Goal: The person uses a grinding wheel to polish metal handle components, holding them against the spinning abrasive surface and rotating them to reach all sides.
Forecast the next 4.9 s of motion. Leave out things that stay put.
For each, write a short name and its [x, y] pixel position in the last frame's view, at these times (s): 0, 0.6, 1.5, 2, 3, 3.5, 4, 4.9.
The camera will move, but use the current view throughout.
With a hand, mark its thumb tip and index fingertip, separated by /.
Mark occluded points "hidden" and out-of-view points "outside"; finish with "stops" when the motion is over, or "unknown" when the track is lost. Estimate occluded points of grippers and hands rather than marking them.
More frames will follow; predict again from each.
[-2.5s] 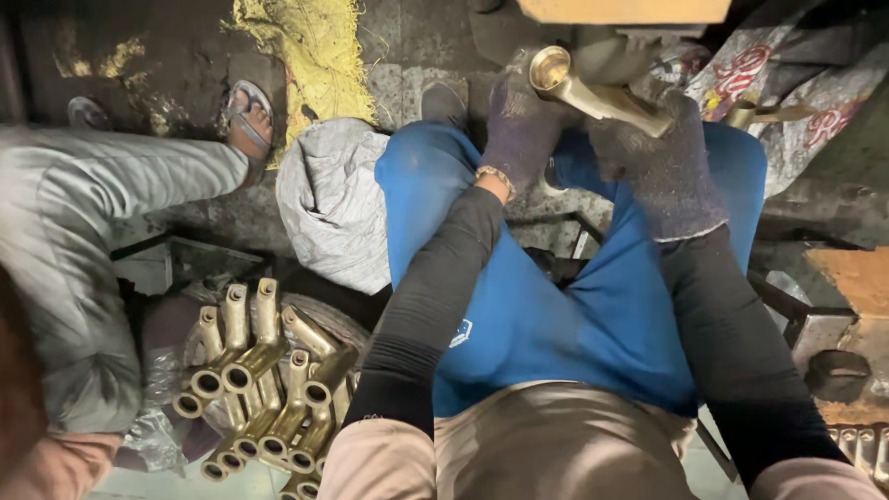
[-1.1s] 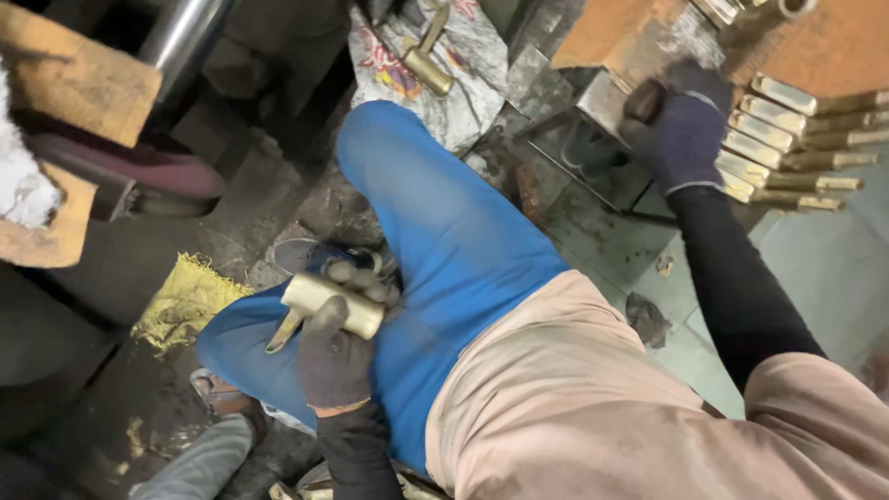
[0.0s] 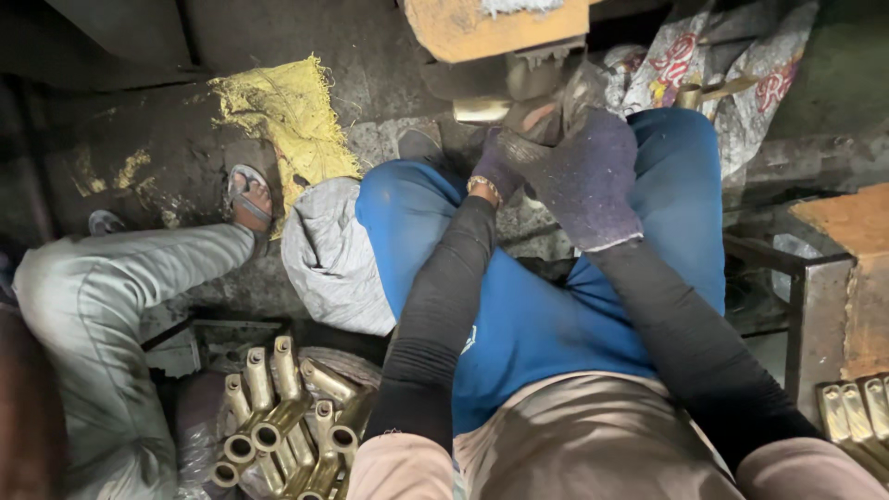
brass handle body with angled arm: [486, 110] [461, 126] [607, 245] [524, 132] [528, 85] [512, 92] [501, 103] [520, 86]
dark polishing compound block: [536, 86] [834, 205] [848, 286] stops
left hand: [533, 171]/[532, 149] [507, 159]/[519, 163] [488, 227]/[512, 202] [459, 142]/[491, 145] [443, 82]/[497, 115] [442, 92]/[481, 106] [429, 97]/[463, 93] [458, 70]/[491, 82]
right hand: [501, 144]/[550, 132] [789, 208]/[833, 208] [590, 230]/[598, 204] [513, 147]/[523, 112] [521, 104]/[534, 69] [510, 95]/[529, 70] [497, 104]/[523, 80] [496, 98]/[516, 60]

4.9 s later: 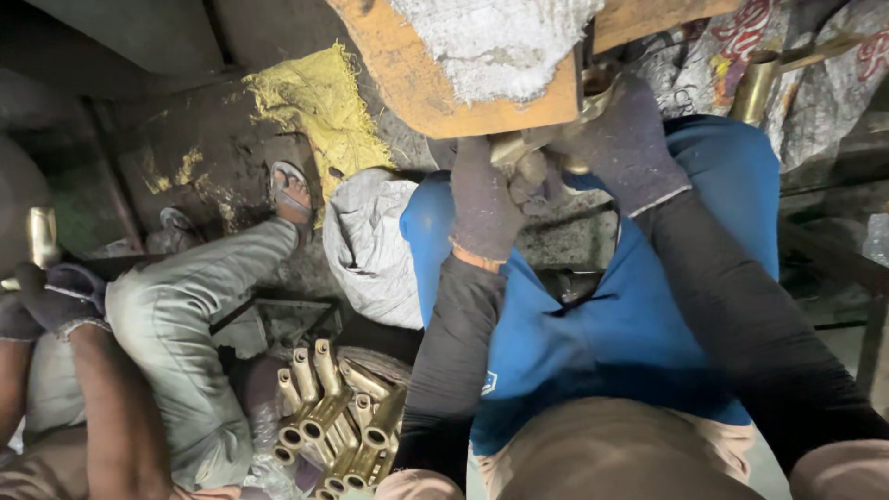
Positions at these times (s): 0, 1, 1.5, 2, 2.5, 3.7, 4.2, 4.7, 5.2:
brass handle body with angled arm: [556, 128] [677, 410] [619, 249] [539, 103] [601, 86] [561, 104] [587, 92] [586, 90] [559, 103]
left hand: [484, 126]/[522, 133] [568, 434]/[592, 385] [519, 266]/[557, 241] [456, 102]/[500, 97] [498, 83]/[557, 103] [460, 100]/[525, 106] [476, 93]/[556, 120] [485, 78]/[558, 95] [458, 95]/[516, 91]
right hand: [529, 129]/[553, 86] [667, 352]/[737, 344] [654, 228]/[627, 200] [528, 114]/[569, 74] [586, 98]/[618, 64] [549, 106]/[575, 78] [569, 99]/[595, 72] [578, 93]/[606, 65] [548, 99]/[566, 68]

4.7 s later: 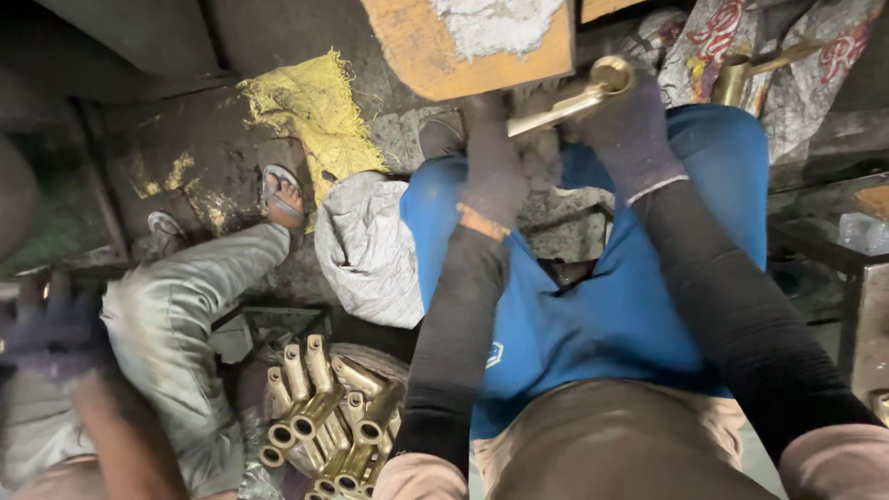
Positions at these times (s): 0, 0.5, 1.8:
brass handle body with angled arm: [574, 101] [549, 112] [673, 390]
left hand: [480, 87]/[548, 104] [456, 100]/[508, 99] [581, 264]/[603, 243]
right hand: [567, 106]/[592, 82] [539, 110]/[554, 83] [651, 462]/[729, 440]

